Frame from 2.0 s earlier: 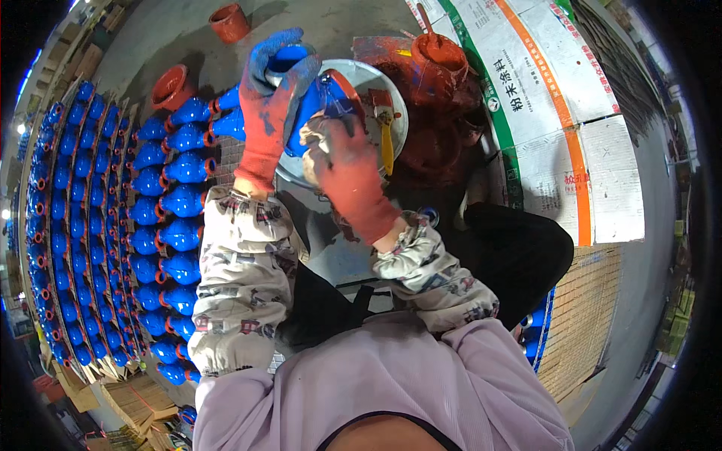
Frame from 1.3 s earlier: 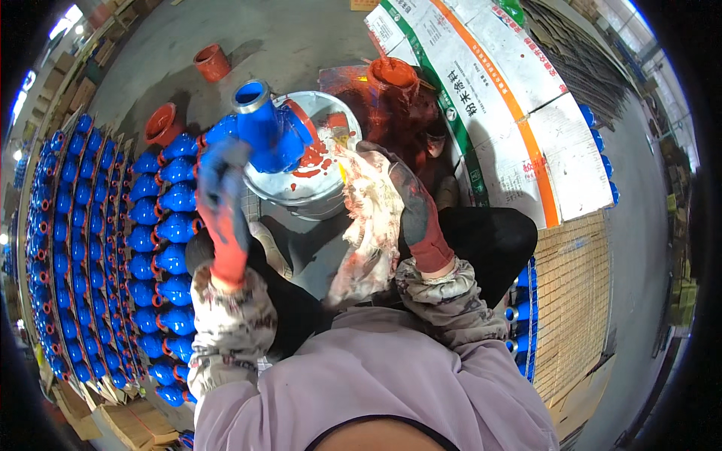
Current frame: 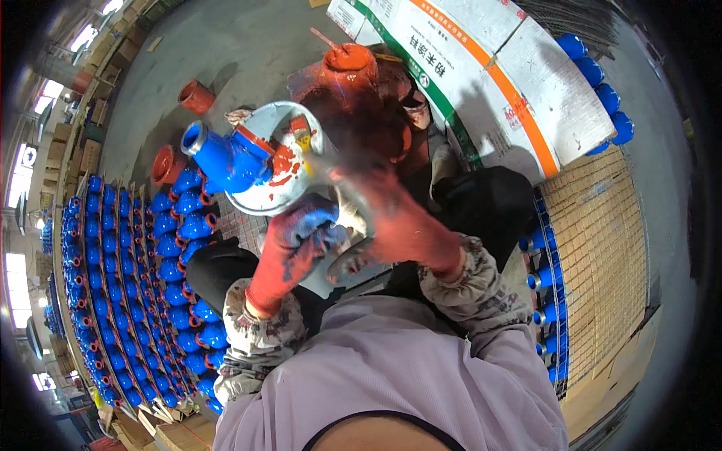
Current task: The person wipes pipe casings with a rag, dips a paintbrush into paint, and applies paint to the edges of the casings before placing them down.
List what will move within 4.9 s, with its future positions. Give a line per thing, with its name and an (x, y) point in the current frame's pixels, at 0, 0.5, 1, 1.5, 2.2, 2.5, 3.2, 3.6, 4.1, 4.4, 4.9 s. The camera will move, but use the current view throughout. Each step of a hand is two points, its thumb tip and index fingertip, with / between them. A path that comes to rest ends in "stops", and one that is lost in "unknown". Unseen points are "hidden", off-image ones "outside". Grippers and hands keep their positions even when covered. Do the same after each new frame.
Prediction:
paint-stained rag: (351, 216) (364, 206) (426, 131) (421, 115) (433, 127) (432, 125) (441, 125) (441, 136) (439, 142) (313, 181) (251, 185)
left hand: (321, 228)/(335, 215) (327, 188)/(335, 180) (357, 203)/(365, 185) (377, 229)/(380, 211) (377, 231)/(378, 213) (377, 235)/(378, 215) (377, 232)/(377, 210) (371, 243)/(372, 218) (168, 170)/(158, 153) (212, 137)/(194, 105) (215, 144)/(208, 126)
right hand: (341, 271)/(335, 169) (365, 217)/(365, 171) (433, 131)/(423, 113) (429, 109)/(424, 102) (440, 134)/(435, 127) (430, 121)/(428, 112) (441, 114)/(439, 108) (440, 123)/(437, 116) (453, 123)/(448, 116) (320, 141)/(314, 130) (241, 148)/(240, 130)

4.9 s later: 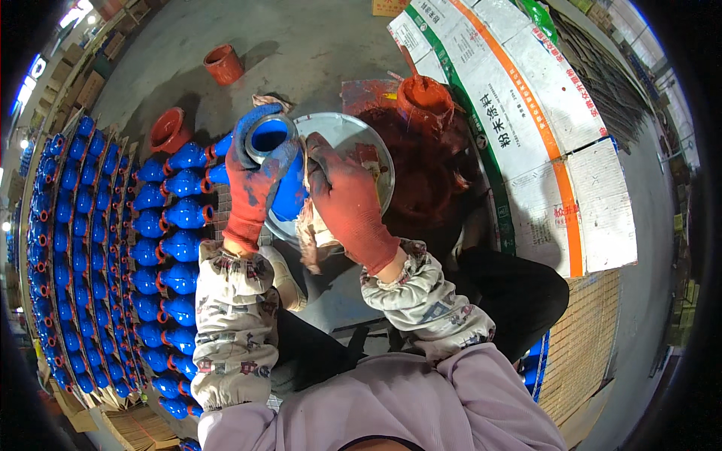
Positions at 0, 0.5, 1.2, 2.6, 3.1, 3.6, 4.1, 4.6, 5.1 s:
blue pipe casing with red rims: (284, 175) (293, 169) (287, 167) (279, 173) (256, 192) (266, 187) (293, 183) (305, 183) (292, 181)
paint-stained rag: (311, 220) (291, 206) (300, 215) (373, 244) (294, 230) (284, 232) (333, 290) (366, 300) (366, 300)
yellow-handled paintbrush: (370, 169) (370, 169) (370, 169) (370, 169) (370, 169) (370, 169) (370, 169) (370, 169) (380, 150)
left hand: (274, 149)/(267, 119) (262, 142)/(245, 114) (266, 143)/(247, 119) (251, 144)/(251, 111) (204, 171)/(222, 136) (215, 160)/(231, 135) (258, 143)/(268, 119) (286, 184)/(243, 122) (301, 181)/(249, 130)
right hand: (308, 168)/(314, 144) (304, 227)/(308, 195) (307, 225)/(304, 201) (387, 222)/(382, 200) (304, 197)/(300, 173) (270, 222)/(275, 192) (331, 310)/(327, 281) (390, 222)/(376, 200) (377, 155)/(375, 141)

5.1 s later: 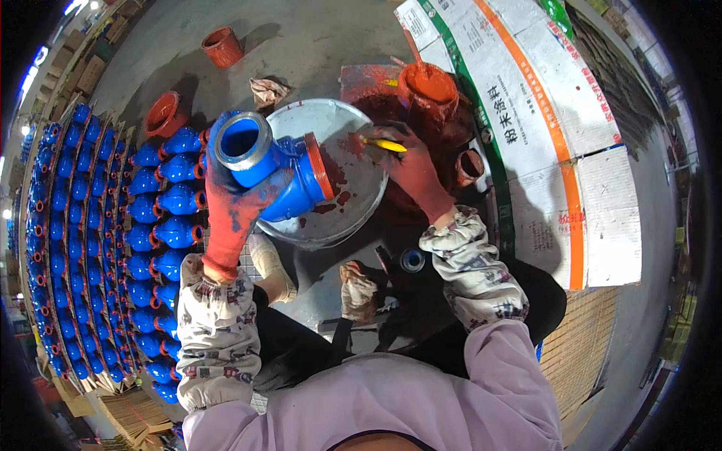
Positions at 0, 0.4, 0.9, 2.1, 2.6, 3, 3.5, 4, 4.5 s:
blue pipe casing with red rims: (278, 177) (297, 169) (336, 155) (326, 152) (339, 158) (341, 169) (298, 164) (293, 158) (282, 162)
yellow-handled paintbrush: (378, 143) (471, 96) (384, 24) (416, 213) (356, 36) (293, 152) (388, 202) (293, 213) (323, 210)
left hand: (286, 177)/(234, 121) (310, 168)/(280, 121) (367, 175)/(339, 120) (356, 168)/(329, 112) (369, 180)/(345, 119) (363, 175)/(337, 116) (312, 175)/(292, 115) (318, 160)/(276, 114) (304, 169)/(262, 124)
right hand: (374, 149)/(372, 133) (489, 87)/(460, 71) (378, 36)/(408, 44) (426, 201)/(418, 179) (355, 37)/(382, 42) (344, 131)/(306, 106) (402, 187)/(403, 168) (305, 206)/(290, 197) (323, 208)/(315, 186)

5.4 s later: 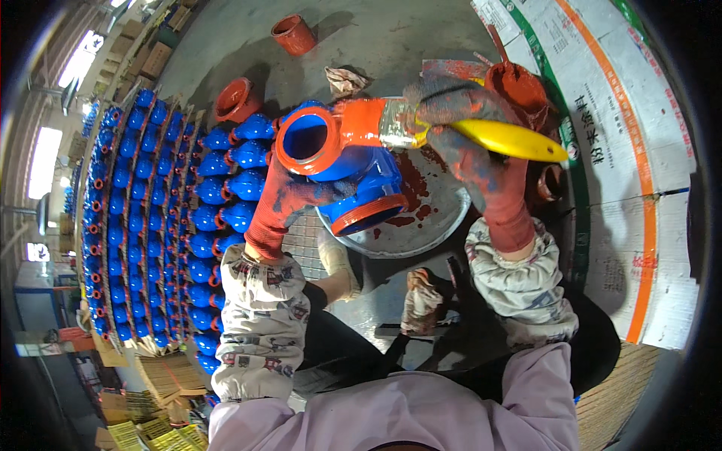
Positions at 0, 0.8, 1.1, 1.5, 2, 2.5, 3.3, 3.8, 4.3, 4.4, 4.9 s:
blue pipe casing with red rims: (347, 176) (327, 165) (345, 155) (340, 178) (343, 171) (337, 181) (324, 177) (286, 196) (268, 219) (273, 226) (240, 217)
yellow-handled paintbrush: (446, 131) (368, 231) (325, 245) (428, 170) (373, 196) (471, 217) (563, 241) (549, 245) (468, 323) (374, 378) (377, 365)
left hand: (344, 189)/(325, 130) (349, 172)/(318, 131) (343, 152)/(308, 132) (355, 186)/(321, 111) (368, 171)/(304, 123) (357, 205)/(332, 129) (341, 198)/(302, 152) (252, 221)/(262, 188) (227, 235)/(246, 190) (229, 242)/(245, 199) (263, 233)/(225, 194)
right hand: (446, 143)/(447, 106) (335, 219)/(343, 179) (299, 252)/(277, 213) (394, 147)/(402, 131) (337, 173)/(346, 171) (434, 211)/(454, 195) (593, 254)/(569, 210) (585, 264)/(555, 208) (521, 367)/(484, 281) (411, 444)/(390, 348) (416, 425)/(399, 329)

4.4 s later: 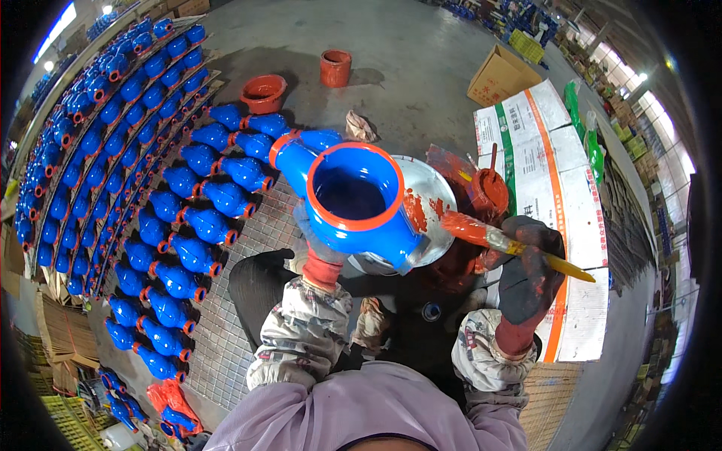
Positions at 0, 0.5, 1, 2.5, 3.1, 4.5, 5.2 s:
blue pipe casing with red rims: (352, 205) (345, 185) (340, 188) (418, 189) (416, 201) (410, 257) (409, 258)
yellow-handled paintbrush: (516, 247) (508, 250) (510, 240) (503, 197) (522, 204) (377, 187) (449, 212)
left hand: (303, 201)/(329, 175) (368, 204)/(332, 162) (357, 201)/(313, 163) (423, 205)/(393, 151) (421, 225)/(414, 179) (413, 304)/(434, 290) (408, 308)/(428, 295)
right hand: (540, 252)/(524, 232) (532, 257)/(516, 235) (527, 246)/(518, 229) (500, 196)/(507, 196) (528, 204)/(525, 201) (379, 199)/(386, 193) (454, 202)/(448, 202)

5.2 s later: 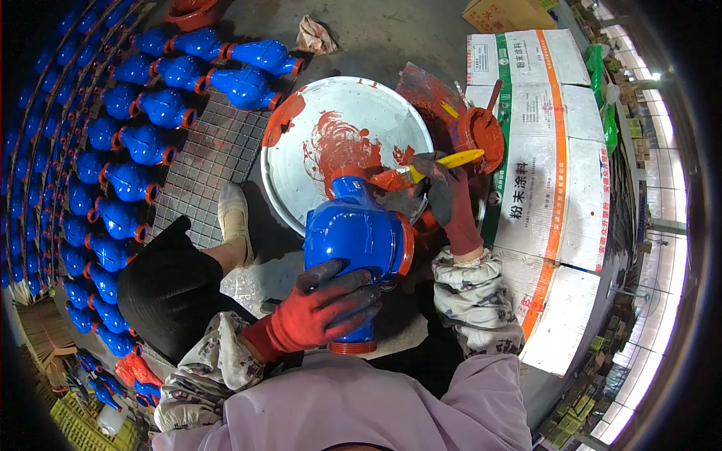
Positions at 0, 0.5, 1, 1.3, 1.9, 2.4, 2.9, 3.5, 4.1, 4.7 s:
blue pipe casing with red rims: (353, 246) (350, 245) (309, 174) (269, 128) (271, 107) (285, 92) (285, 89) (312, 106) (278, 105) (216, 87)
yellow-handled paintbrush: (423, 171) (406, 150) (399, 168) (392, 161) (377, 181) (369, 190) (361, 191) (434, 222) (501, 228) (528, 253)
left hand: (346, 317)/(374, 308) (345, 311)/(366, 296) (299, 207)/(258, 135) (209, 128)/(217, 99) (220, 98)/(236, 75) (239, 90)/(261, 52) (228, 84)/(257, 43) (290, 57)/(295, 39) (162, 64)/(194, 41) (127, 106)/(140, 68)
right hand: (432, 160)/(423, 155) (401, 153)/(401, 143) (384, 165)/(386, 160) (382, 157)/(385, 153) (366, 175)/(379, 165) (355, 177)/(372, 173) (341, 185)/(354, 175) (434, 226)/(437, 211) (509, 236)/(503, 217) (583, 300)/(561, 205)

